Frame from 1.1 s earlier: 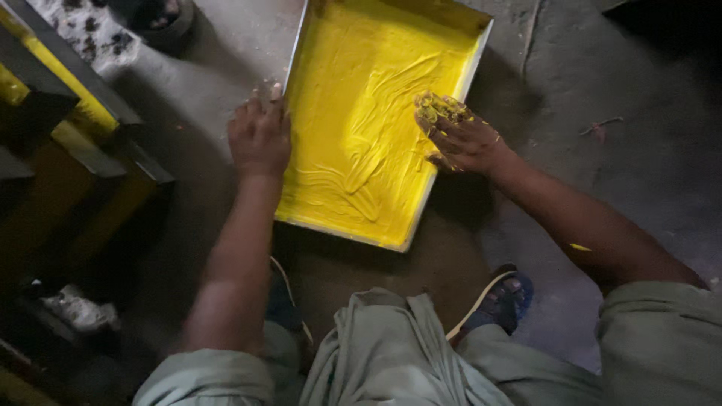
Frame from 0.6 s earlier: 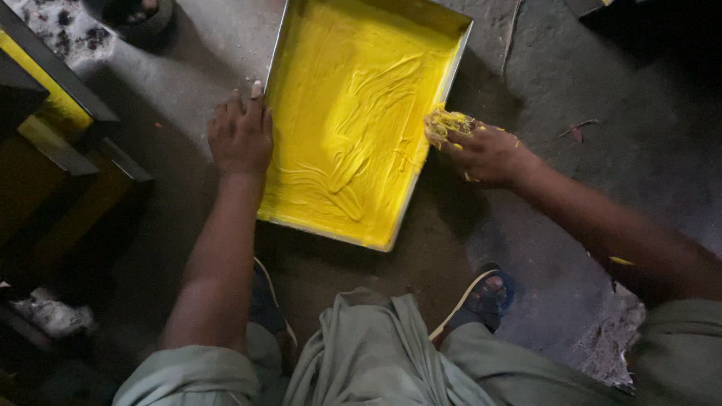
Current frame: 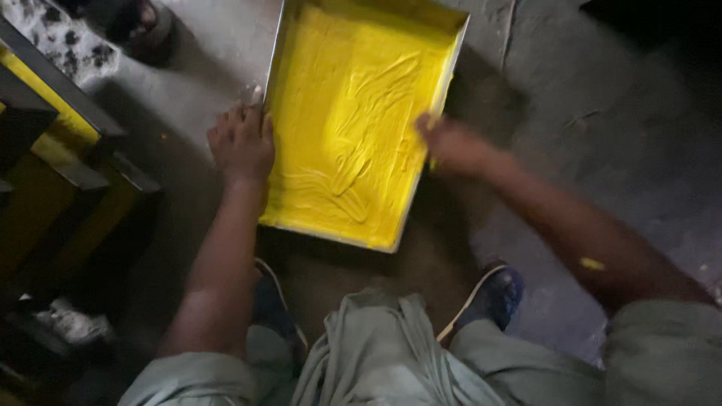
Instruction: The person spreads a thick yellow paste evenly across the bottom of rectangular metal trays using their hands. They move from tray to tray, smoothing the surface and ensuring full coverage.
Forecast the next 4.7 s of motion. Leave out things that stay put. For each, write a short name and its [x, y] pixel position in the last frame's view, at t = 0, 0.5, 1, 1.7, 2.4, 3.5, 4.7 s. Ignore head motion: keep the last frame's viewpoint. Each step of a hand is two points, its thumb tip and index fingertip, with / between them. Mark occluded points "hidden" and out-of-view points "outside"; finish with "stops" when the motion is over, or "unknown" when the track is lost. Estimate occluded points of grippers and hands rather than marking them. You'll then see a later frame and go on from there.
right hand: [435, 162]/[414, 121] [496, 170]/[452, 156] [365, 84]/[360, 68] [342, 214]/[340, 182] [445, 228]/[434, 206] [482, 206]/[452, 169] [446, 170]/[415, 138]

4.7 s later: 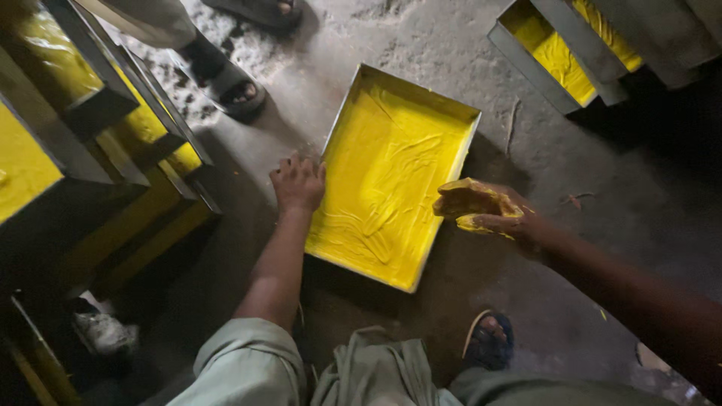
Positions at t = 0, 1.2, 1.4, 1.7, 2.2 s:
left hand: [323, 167]/[310, 162] [321, 161]/[302, 149] stops
right hand: [468, 221]/[443, 196] [448, 200]/[433, 184] stops

